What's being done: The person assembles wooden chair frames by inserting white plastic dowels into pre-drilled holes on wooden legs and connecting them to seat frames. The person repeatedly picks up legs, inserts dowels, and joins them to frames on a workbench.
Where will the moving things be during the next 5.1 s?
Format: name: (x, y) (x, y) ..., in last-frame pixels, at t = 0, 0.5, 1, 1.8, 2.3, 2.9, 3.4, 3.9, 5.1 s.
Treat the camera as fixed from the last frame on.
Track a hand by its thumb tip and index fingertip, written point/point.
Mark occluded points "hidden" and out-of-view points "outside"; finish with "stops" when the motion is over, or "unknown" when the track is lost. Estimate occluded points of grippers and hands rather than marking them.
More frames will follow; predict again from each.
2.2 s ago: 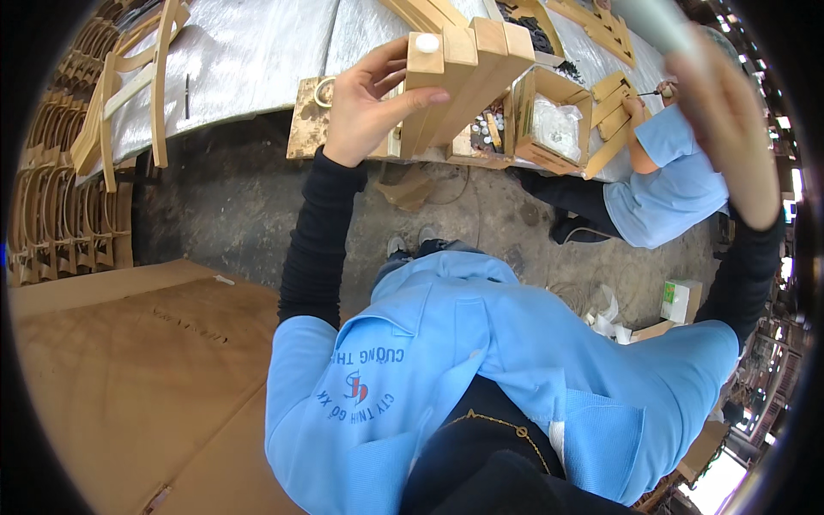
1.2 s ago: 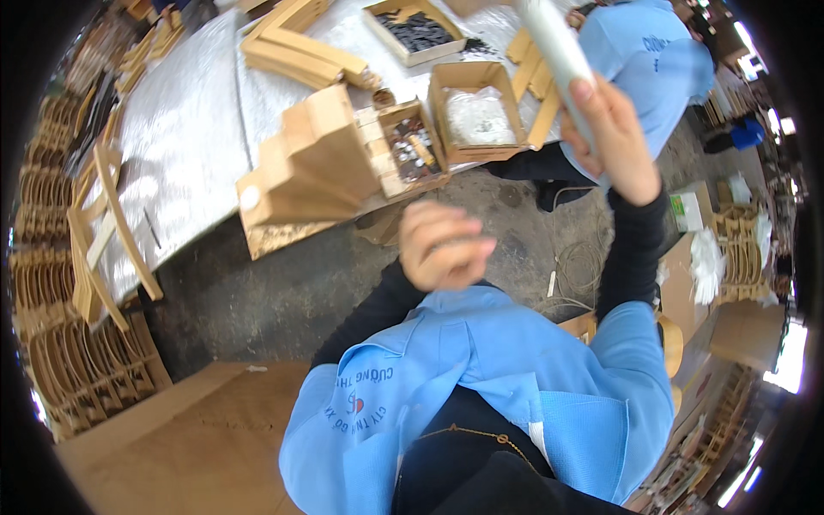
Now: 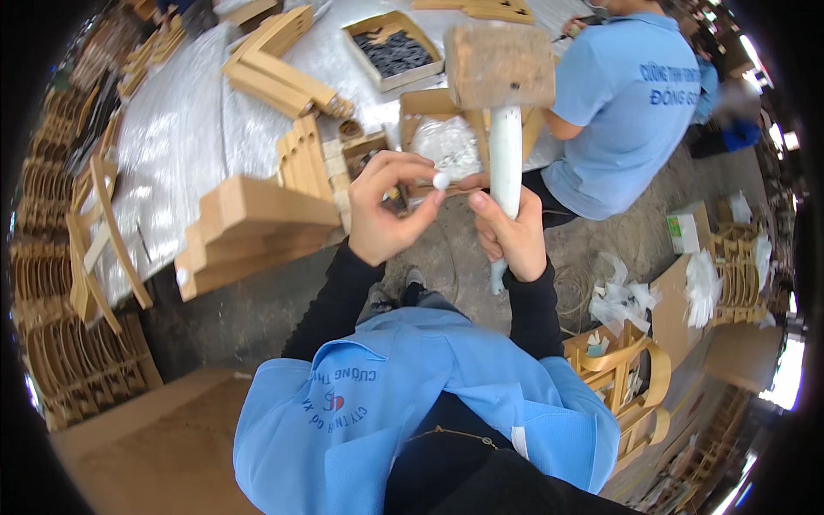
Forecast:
wooden mallet with white handle: (503, 103) (203, 226) (272, 167) (230, 154) (524, 24) (268, 141) (529, 131) (538, 159) (356, 91)
white plastic plug: (440, 180) (208, 311) (184, 242) (188, 261) stops
left hand: (434, 188)/(431, 170) (230, 297)/(197, 278) (193, 239)/(199, 211) (199, 266)/(185, 204) (255, 246)/(215, 212) (246, 259)/(181, 269) (439, 162)/(445, 161) (446, 165)/(443, 163) (339, 266)/(333, 250)
right hand: (473, 199)/(467, 197) (250, 331)/(252, 299) (304, 271)/(305, 237) (302, 193)/(305, 123) (382, 156)/(386, 91) (352, 213)/(378, 169) (544, 195)/(533, 198) (550, 216)/(539, 220) (347, 235)/(348, 237)

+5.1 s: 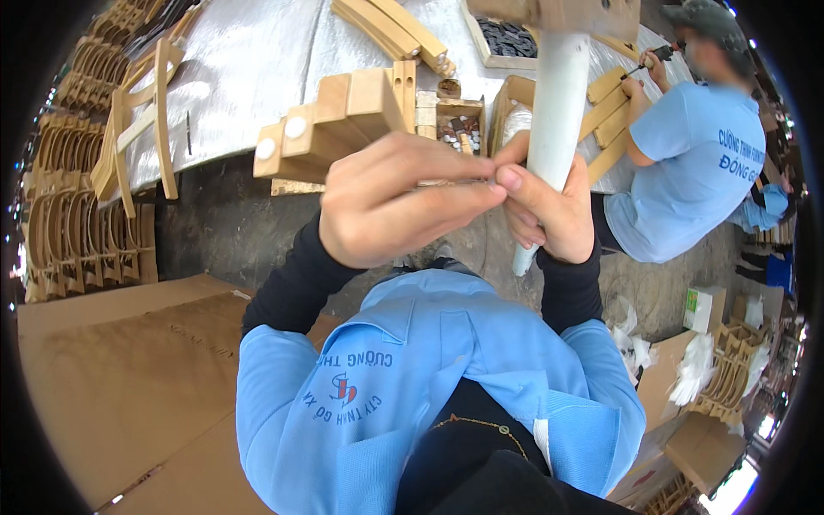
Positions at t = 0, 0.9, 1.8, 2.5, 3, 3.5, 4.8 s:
wooden mallet with white handle: (561, 51) (507, 31) (438, 41) (484, 28) (484, 34) (495, 33) (540, 30)
white plastic plug: (493, 183) (318, 84) (322, 91) (326, 88) (327, 90) (322, 80) (334, 81)
left hand: (469, 196)/(491, 175) (312, 90)/(320, 75) (321, 100)/(331, 83) (327, 97)/(327, 73) (333, 98)/(335, 73) (312, 82)/(322, 68) (323, 88)/(334, 73)
right hand: (501, 168)/(488, 172) (463, 117)/(459, 96) (545, 107)/(550, 82) (569, 102)/(564, 91) (561, 106)/(555, 85) (567, 107)/(553, 79) (566, 89)/(563, 74)

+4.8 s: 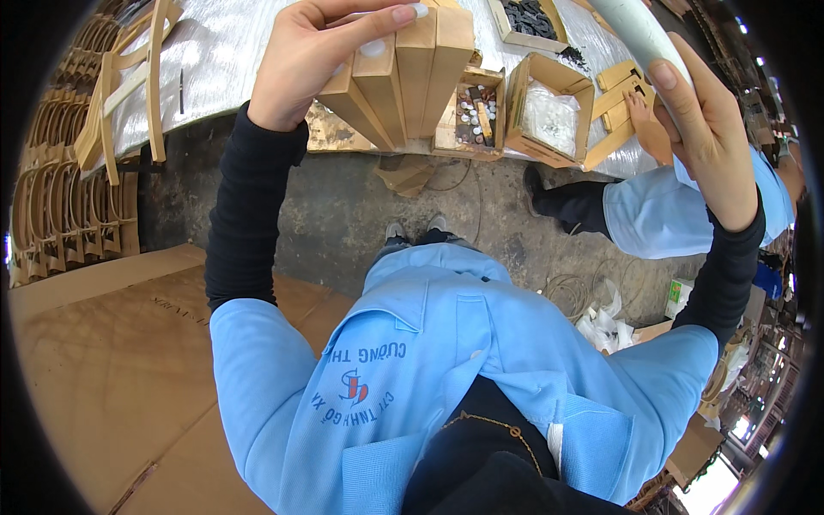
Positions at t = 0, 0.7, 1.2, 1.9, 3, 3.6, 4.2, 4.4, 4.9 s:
wooden mallet with white handle: (624, 18) (711, 23) (612, 32) (707, 54) (629, 162) (653, 37) (606, 42) (617, 53) (634, 33)
white plastic plug: (420, 10) (410, 25) stops
white plastic plug: hidden hidden hidden hidden hidden (653, 121) (452, 8) stops
left hand: (400, 17)/(403, 8) (414, 46)/(404, 3) (423, 69)/(400, 10) (430, 61)/outside (536, 126)/(539, 124) (589, 121)/(635, 90) (419, 13)/outside (417, 18)/(425, 9) (421, 20)/(429, 12)
right hand: (649, 72)/(629, 57) (708, 59)/(698, 16) (654, 87)/(655, 61) (719, 81)/(744, 61) (628, 205)/(617, 217) (607, 106)/(589, 111) (571, 66)/(536, 46) (585, 90)/(556, 66) (653, 92)/(641, 68)

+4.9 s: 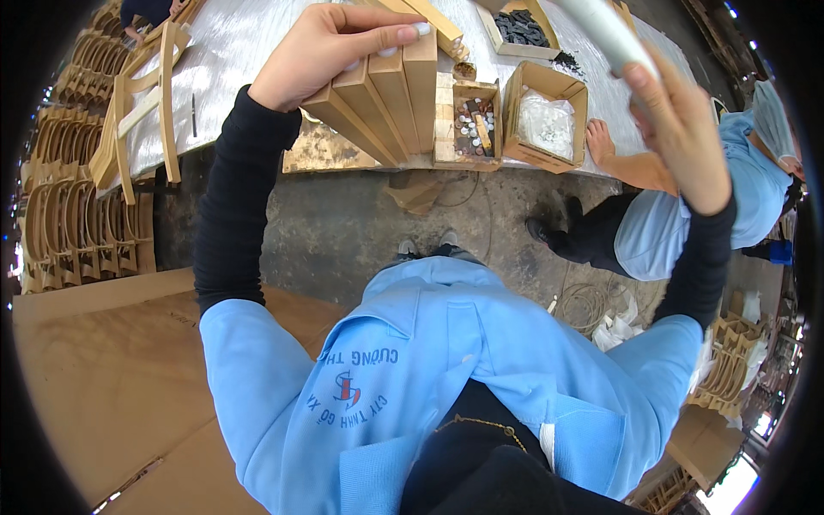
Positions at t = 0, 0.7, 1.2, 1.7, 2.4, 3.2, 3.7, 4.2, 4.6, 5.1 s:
wooden mallet with white handle: (599, 23) hidden (710, 67) (550, 89) (551, 129) stops
bundle of four wooden legs: (382, 97) (382, 97) (382, 97) (382, 97) (332, 88) (399, 104) (640, 5) (697, 59) (675, 32) outside
white plastic plug: (350, 66) (350, 66) (350, 66) (350, 66) (360, 78) (369, 90) hidden hidden hidden hidden
white plastic plug: (388, 50) (388, 50) (388, 50) (388, 50) (393, 58) (398, 66) hidden hidden hidden hidden
white plastic plug: (422, 28) (412, 41) (412, 41) (412, 41) (416, 45) (420, 49) hidden hidden hidden hidden
red-handled toggle clamp: hidden hidden hidden hidden (358, 117) (315, 123) stops
left hand: (402, 38)/(411, 30) (420, 81)/(363, 7) (421, 80)/(357, 3) (426, 86)/outside (369, 112)/(357, 119) (400, 136)/(394, 98) (610, 46)/outside (658, 110)/(654, 42) (547, 120)/(544, 46) (198, 230)/(184, 235)
right hand: (621, 76)/(612, 57) (698, 47)/(687, 41) (679, 123)/(684, 83) (561, 101)/(552, 121) (350, 149)/(313, 64) (387, 128)/(399, 59) (651, 1)/outside (689, 73)/(704, 65) (602, 71)/(611, 63) (205, 170)/(206, 173)

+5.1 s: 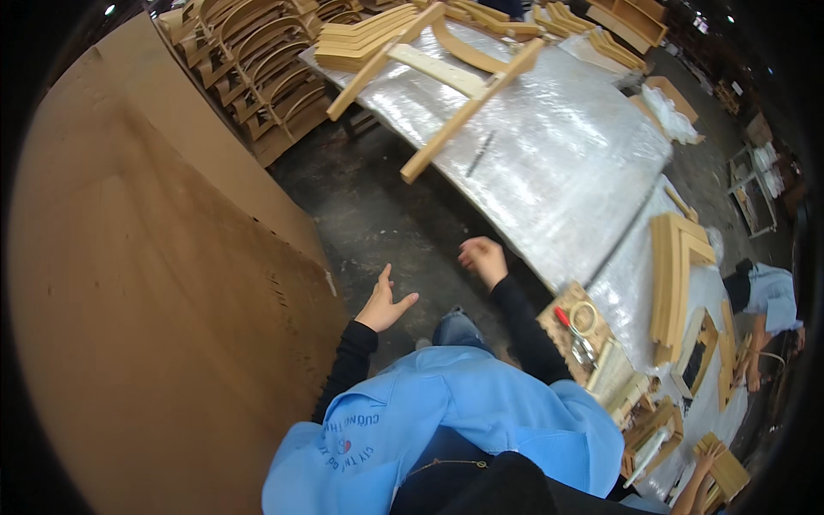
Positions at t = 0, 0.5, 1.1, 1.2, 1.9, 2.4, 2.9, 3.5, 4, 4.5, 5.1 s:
thin dark metal tool: (480, 153) (480, 149) (482, 119) (457, 86) (380, 24) outside outside (430, 9) (412, 33) (476, 52) (478, 48)
L-shaped wooden chair leg: (354, 64) (354, 64) (367, 63) (366, 64) (355, 47) outside (465, 20) (474, 45) (507, 76) (504, 70) (499, 69)
left hand: (417, 298)/(386, 266) (340, 141)/(335, 142) (361, 56)/(346, 71) (360, 60)/(343, 71) (358, 58)/(356, 47) outside (460, 34)/(484, 5) (496, 44)/(504, 20) (513, 45)/(525, 22) stops
right hand: (470, 248)/(465, 249) (475, 170)/(487, 176) (472, 152)/(474, 161) (451, 124)/(454, 130) (386, 55)/(380, 58) outside (436, 28)/(447, 24) (457, 38)/(463, 41) (409, 72)/(412, 80) (496, 77)/(501, 82) (493, 66)/(500, 70)

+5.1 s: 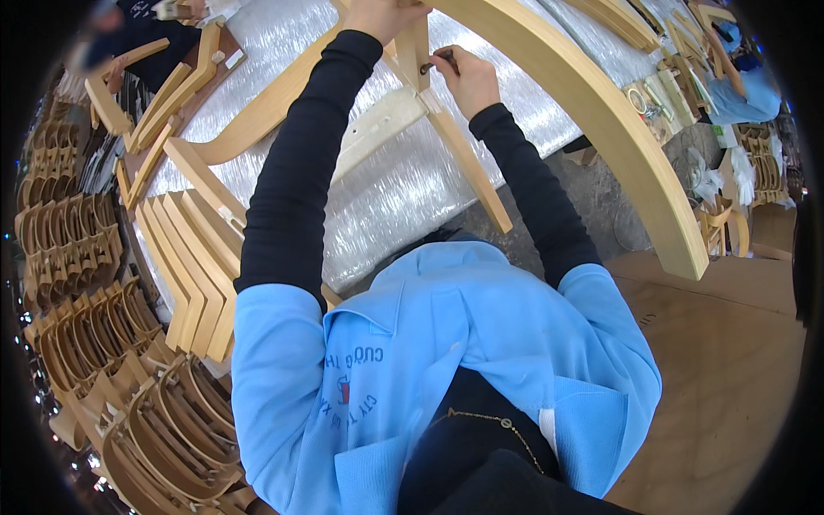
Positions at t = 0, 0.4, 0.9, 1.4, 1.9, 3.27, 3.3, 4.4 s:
thin dark metal tool: (438, 62) (536, 35) (663, 185) (591, 90) hidden (600, 65) (601, 61) (288, 172)
L-shaped wooden chair leg: (547, 62) (511, 58) (627, 52) (556, 50) (539, 40) (541, 27) stops
L-shaped wooden chair leg: (229, 264) (229, 264) (229, 264) (229, 264) (250, 289) (150, 242) (165, 249) (173, 345)
left hand: (417, 4)/outside (414, 12)/outside outside (326, 128)/(331, 103) (270, 286)/(255, 290) (130, 369)/(99, 356) (142, 353)/(101, 331) (145, 291)/(163, 280)
right hand: (433, 59)/(438, 54) (611, 22)/(590, 23) (645, 165)/(645, 150) (583, 83)/(581, 88) (555, 113)/(561, 110) (434, 107)/(437, 28) (409, 130)/(402, 36) (240, 178)/(255, 184)

